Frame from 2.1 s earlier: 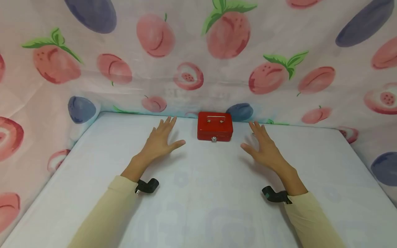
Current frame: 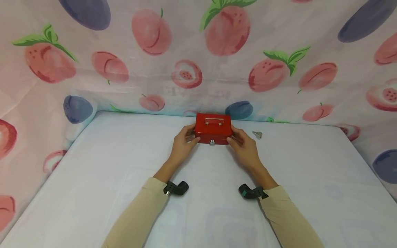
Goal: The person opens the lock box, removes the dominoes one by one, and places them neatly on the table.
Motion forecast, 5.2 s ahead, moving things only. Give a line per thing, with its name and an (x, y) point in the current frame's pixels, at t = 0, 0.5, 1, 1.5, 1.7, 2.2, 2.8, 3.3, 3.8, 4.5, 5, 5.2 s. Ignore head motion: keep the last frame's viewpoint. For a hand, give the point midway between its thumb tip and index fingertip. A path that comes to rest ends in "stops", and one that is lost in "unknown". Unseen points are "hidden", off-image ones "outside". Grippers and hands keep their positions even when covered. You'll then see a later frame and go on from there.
red metal lock box: (213, 129) (213, 130) (213, 132) (212, 132) (212, 134) (211, 137) (211, 142) (211, 145) (210, 149) (209, 152) (209, 155) (209, 156)
left hand: (198, 131) (198, 132) (199, 132) (200, 132) (200, 133) (200, 137) (198, 141) (198, 145) (196, 149) (196, 154) (196, 157) (195, 158)
right hand: (230, 133) (229, 136) (228, 139) (228, 141) (229, 143) (230, 147) (230, 152) (230, 155) (228, 159) (228, 164) (228, 166) (228, 167)

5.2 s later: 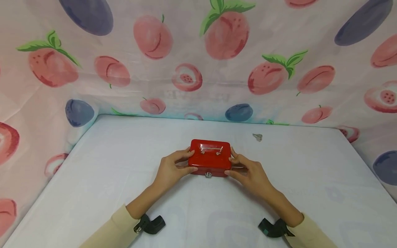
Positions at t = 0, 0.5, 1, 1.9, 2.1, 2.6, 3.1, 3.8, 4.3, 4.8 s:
red metal lock box: (210, 158) (210, 159) (210, 162) (210, 165) (210, 166) (209, 168) stops
left hand: (195, 160) (196, 162) (196, 164) (195, 169) (195, 169) (195, 172) (195, 174) (198, 171) stops

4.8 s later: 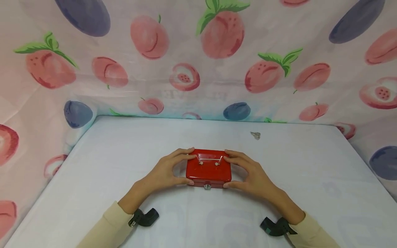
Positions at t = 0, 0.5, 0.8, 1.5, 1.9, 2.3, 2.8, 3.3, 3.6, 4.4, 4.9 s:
red metal lock box: (208, 168) (209, 167) (209, 166) (209, 164) (209, 162) (210, 160) (210, 159) (209, 157) (209, 157) stops
left hand: (196, 169) (196, 166) (196, 165) (196, 160) (195, 158) (195, 155) (195, 154) (195, 150) (195, 149) (196, 153) (197, 156)
right hand: (224, 171) (224, 169) (225, 167) (225, 163) (226, 160) (227, 157) (227, 156) (226, 161) (225, 163) (225, 161) (227, 156)

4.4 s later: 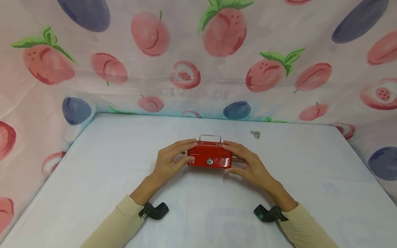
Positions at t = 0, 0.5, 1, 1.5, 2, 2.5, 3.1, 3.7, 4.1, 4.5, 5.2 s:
red metal lock box: (210, 154) (210, 153) (210, 149) stops
right hand: (225, 160) (227, 155) (226, 152) (226, 150) (226, 149) (227, 150) (245, 131) (261, 133) (258, 135) (259, 137) (261, 138)

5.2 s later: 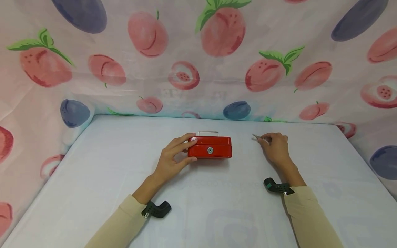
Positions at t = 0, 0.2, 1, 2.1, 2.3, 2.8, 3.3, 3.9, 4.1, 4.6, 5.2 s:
small silver keys on a ring: (257, 138) (257, 138) (255, 138) (258, 135) (258, 134) (258, 134) (253, 130) (241, 135) (237, 138) (225, 145) (219, 148)
right hand: (262, 138) (262, 139) (259, 137) (258, 128) (256, 127) (253, 126) (251, 130) (242, 136) (237, 138) (225, 145) (218, 149)

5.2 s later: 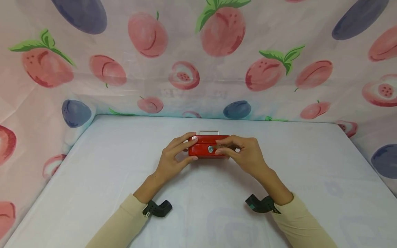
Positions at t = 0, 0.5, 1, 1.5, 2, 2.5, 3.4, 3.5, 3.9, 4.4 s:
right hand: (219, 149) (216, 152) (214, 153) stops

